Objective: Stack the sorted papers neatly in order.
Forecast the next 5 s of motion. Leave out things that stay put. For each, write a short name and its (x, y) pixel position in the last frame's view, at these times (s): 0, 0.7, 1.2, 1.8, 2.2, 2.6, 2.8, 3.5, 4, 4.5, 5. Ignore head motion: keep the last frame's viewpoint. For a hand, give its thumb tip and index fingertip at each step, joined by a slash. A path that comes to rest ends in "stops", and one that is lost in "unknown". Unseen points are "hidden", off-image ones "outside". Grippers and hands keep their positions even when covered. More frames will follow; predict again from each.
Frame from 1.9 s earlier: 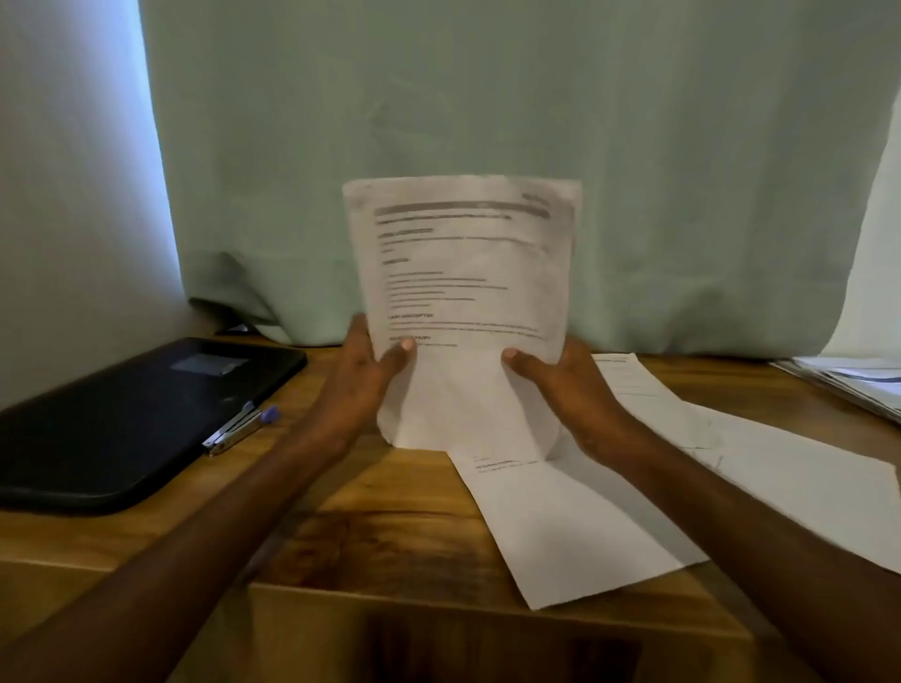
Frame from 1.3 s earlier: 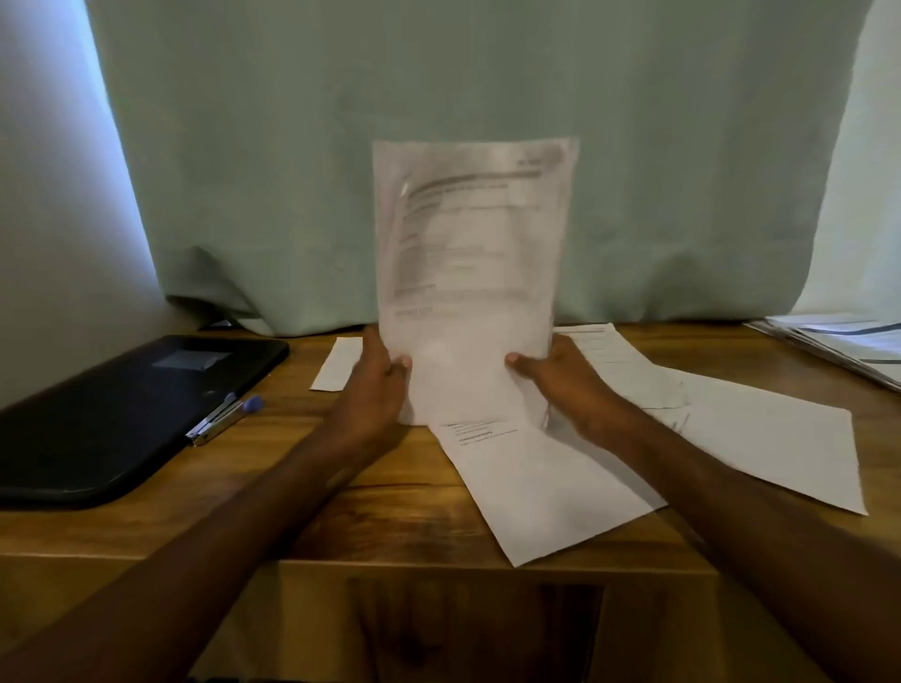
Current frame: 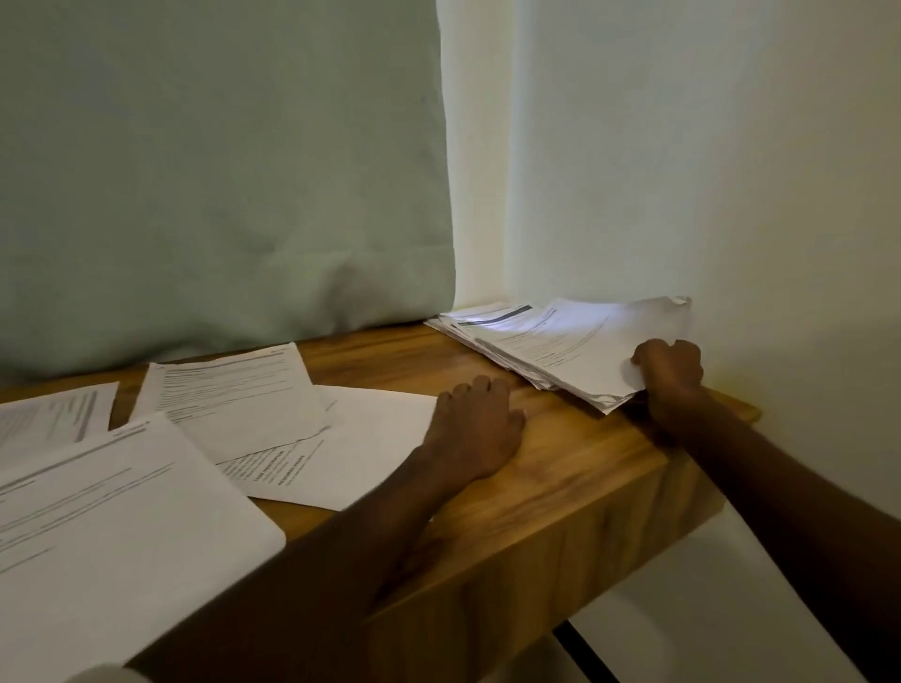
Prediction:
stack of printed papers: (591, 346) (234, 360) stops
printed pages, section 1: (237, 399) (237, 399) (237, 399) (237, 399) (237, 399) (237, 399) (237, 399) (237, 399) (237, 399) (190, 392) (92, 316)
printed pages, section 3: (113, 535) (113, 535) (113, 535) (113, 535) (113, 535) (104, 588) (97, 584) outside outside outside outside
printed pages, section 4: (54, 420) (54, 420) (54, 420) (54, 420) outside outside outside outside stops
left hand: (526, 407)/(506, 393) (525, 406)/(509, 396) (456, 383)/(449, 366) outside outside outside outside outside (106, 490)/(144, 437) (92, 448)/(96, 393) outside
right hand: (645, 355)/(658, 350) (644, 349)/(699, 337) (488, 357)/(480, 335) (150, 402)/(102, 378) (192, 387)/(195, 397) (125, 452)/(161, 425) (124, 452)/(161, 428) (287, 378)/(297, 372) (295, 378)/(302, 385) (242, 368)/(257, 356) (190, 300)/(197, 279)

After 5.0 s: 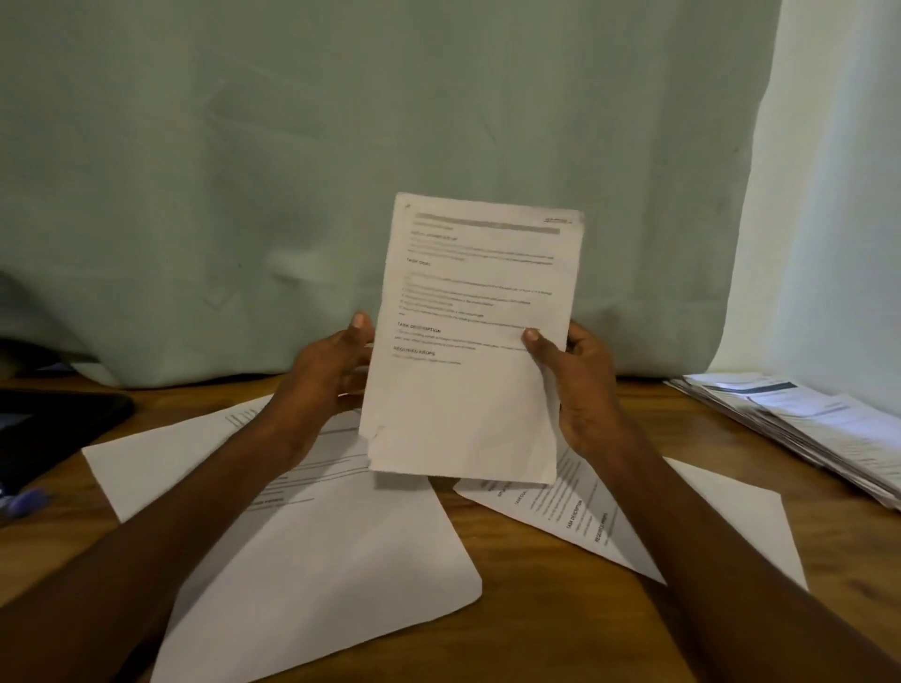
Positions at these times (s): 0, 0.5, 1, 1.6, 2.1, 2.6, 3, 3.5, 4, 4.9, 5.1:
printed pages, section 1: (472, 341) (405, 388) (407, 403) (405, 388) (406, 366) (444, 375) (312, 324) (255, 347) (353, 358) (330, 341) (332, 342)
printed pages, section 2: (676, 514) (634, 504) (585, 523) (571, 368) (553, 364) (545, 333) hidden hidden hidden (402, 256) (406, 257)
printed pages, section 3: (324, 556) (324, 556) (324, 556) (324, 556) (324, 556) (324, 556) (324, 556) (382, 532) (451, 466) (471, 356) (471, 358)
left hand: (368, 314)/(389, 336) (367, 369)/(363, 347) (371, 378)/(365, 360) (365, 368)/(362, 347) (368, 350)/(359, 329) (397, 357)/(391, 333) (276, 329)/(261, 322) (226, 358)/(211, 349) (312, 356)/(310, 339) (292, 342)/(297, 326) (293, 341)/(296, 325)
right hand: (527, 336)/(530, 316) (533, 452)/(560, 445) (549, 445)/(583, 436) (640, 319)/(643, 313) (618, 309)/(617, 305) (554, 288)/(541, 290) (454, 376)/(457, 382) (421, 456)/(436, 451) (477, 402)/(482, 387) (515, 343)/(522, 332) (511, 346)/(517, 334)

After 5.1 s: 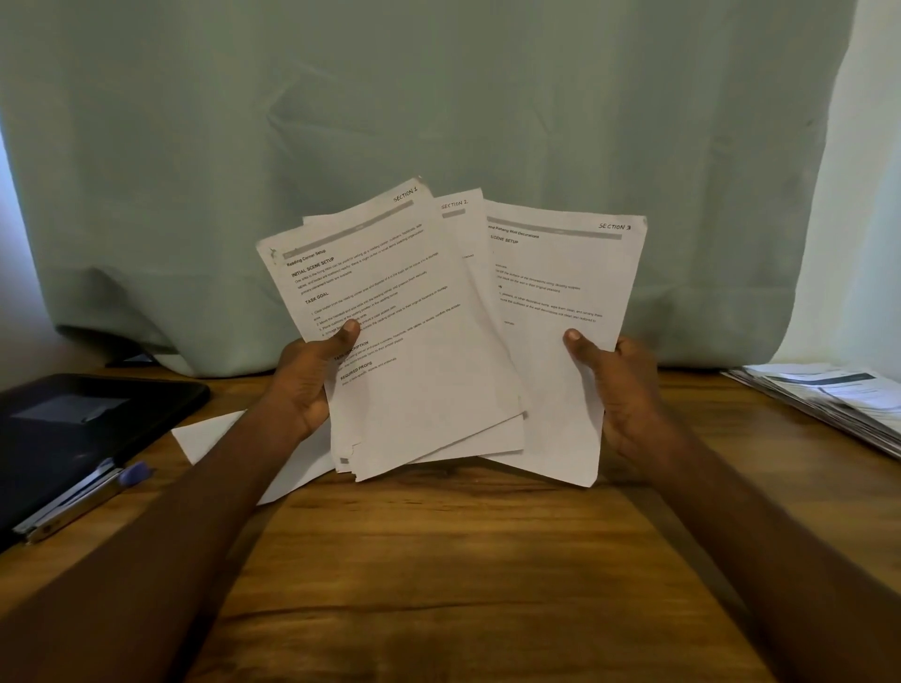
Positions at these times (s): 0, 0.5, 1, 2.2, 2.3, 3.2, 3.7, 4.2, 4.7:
printed pages, section 1: (393, 331) (404, 334) (470, 382) (374, 398) (384, 402) (391, 352) (455, 276) (451, 298) (461, 337)
printed pages, section 2: (466, 246) (482, 254) hidden hidden hidden hidden hidden hidden hidden
printed pages, section 4: (246, 448) (246, 448) (246, 448) (474, 480) (483, 484) (496, 323) hidden hidden hidden
left hand: (357, 330)/(356, 315) (370, 329)/(364, 308) (427, 363)/(426, 343) (336, 381)/(342, 364) (344, 387)/(351, 367) (352, 353)/(352, 330) (407, 325)/(396, 290) (413, 342)/(397, 315) (423, 406)/(418, 373)
right hand: (568, 333)/(574, 321) (555, 335)/(554, 326) (564, 318)/(513, 333) (476, 439)/(494, 408) (491, 441)/(509, 404) (507, 352)/(501, 342) (512, 297)/(514, 281) (487, 352)/(494, 332) (498, 384)/(511, 373)

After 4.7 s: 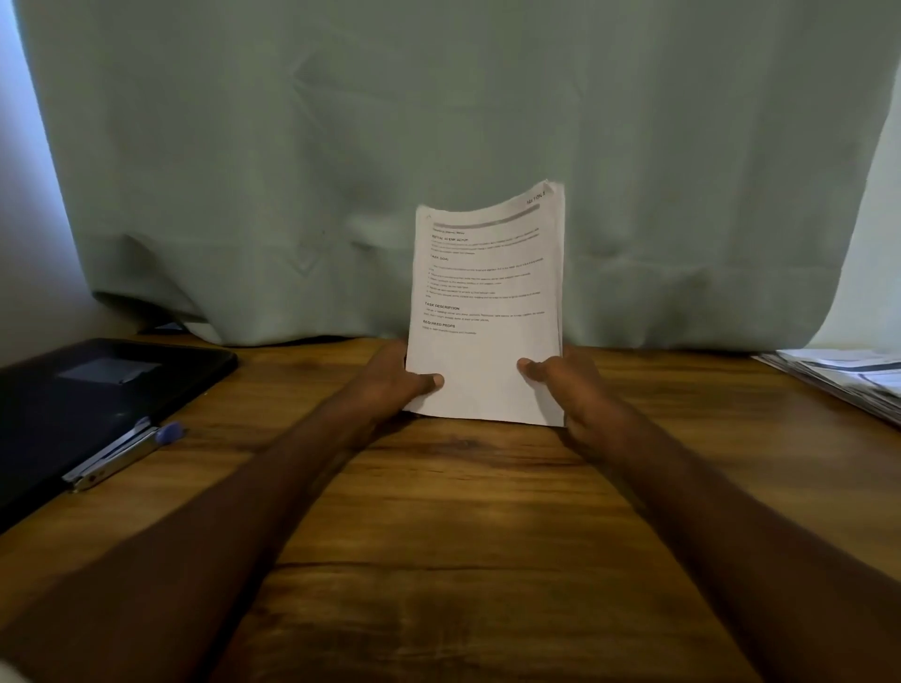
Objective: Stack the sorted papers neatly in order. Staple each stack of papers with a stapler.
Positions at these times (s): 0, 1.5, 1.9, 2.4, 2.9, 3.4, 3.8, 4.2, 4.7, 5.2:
printed pages, section 1: (486, 310) outside outside outside stops
silver and blue stapler: (122, 453) (122, 453) (122, 453) (122, 453) (122, 453) (122, 453) (210, 441) (290, 429) (398, 418) (642, 423)
left hand: (444, 379)/(440, 346) outside outside outside (571, 422)/(596, 393) (222, 387)/(235, 363) (103, 383)/(127, 355) (214, 368)/(240, 353) (349, 368)/(361, 351) (520, 403)/(518, 382)
right hand: (521, 360)/(533, 349) outside outside outside (709, 392)/(708, 373) (336, 403)/(340, 378) (175, 450)/(150, 422) (306, 425)/(282, 420) (357, 428)/(394, 401) (622, 430)/(648, 420)

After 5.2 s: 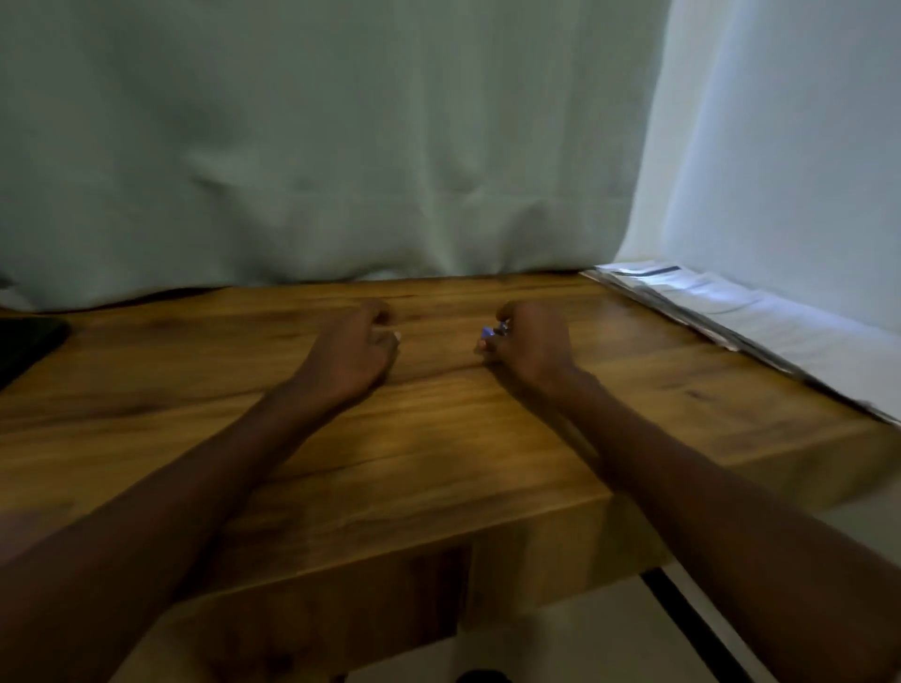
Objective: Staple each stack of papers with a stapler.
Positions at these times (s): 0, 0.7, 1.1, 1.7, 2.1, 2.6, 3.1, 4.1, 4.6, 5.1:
printed pages, section 1: (816, 342) (816, 342) (816, 342) (839, 357) outside (451, 222) (325, 216) (334, 202) (333, 218) (339, 217)
silver and blue stapler: (497, 334) (578, 359) stops
left hand: (396, 329)/(393, 312) (517, 336)/(513, 347) (776, 351)/(770, 359) (767, 364)/(758, 361) (795, 328)/(779, 308) (451, 244)/(443, 220) (271, 249)/(269, 227) (303, 276)/(290, 255) (307, 291)/(284, 274) (309, 302)/(285, 286)
right hand: (481, 340)/(500, 330) (608, 326)/(607, 310) outside outside outside (548, 253)/(559, 253) (355, 267)/(360, 247) (371, 267)/(377, 254) (367, 286)/(384, 276) (367, 300)/(387, 288)

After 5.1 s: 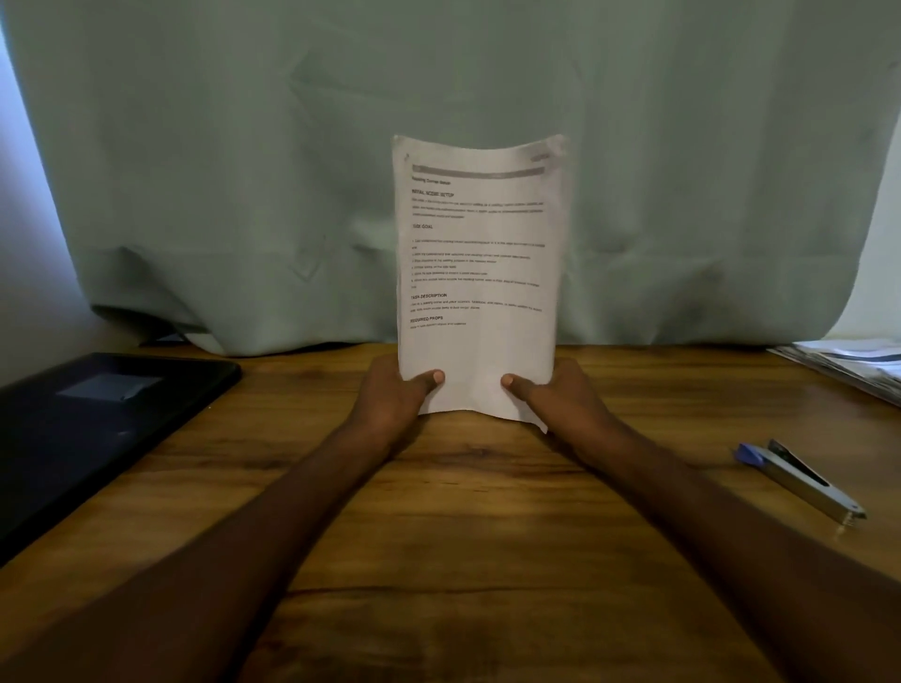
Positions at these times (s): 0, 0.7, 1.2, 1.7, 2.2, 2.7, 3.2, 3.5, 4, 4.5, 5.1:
printed pages, section 1: (479, 279) (509, 327) (504, 330) (455, 380) (466, 255) (487, 290) (482, 276) (474, 271) (483, 288) (483, 286) (491, 322)
left hand: (441, 367)/(419, 347) (420, 414)/(436, 410) (416, 408)/(433, 393) (413, 340)/(418, 333) (412, 251)/(406, 236) (432, 315)/(436, 298) (428, 315)/(420, 295) (432, 306)/(421, 281) (442, 336)/(430, 312) (452, 352)/(433, 333) (425, 379)/(410, 351)
right hand: (503, 369)/(524, 356) (549, 345)/(549, 332) (546, 346)/(547, 335) (504, 382)/(495, 370) (494, 306)/(493, 280) (505, 331)/(500, 316) (506, 336)/(507, 311) (523, 309)/(515, 295) (512, 333)/(509, 316) (514, 342)/(517, 345) (573, 253)/(633, 198)

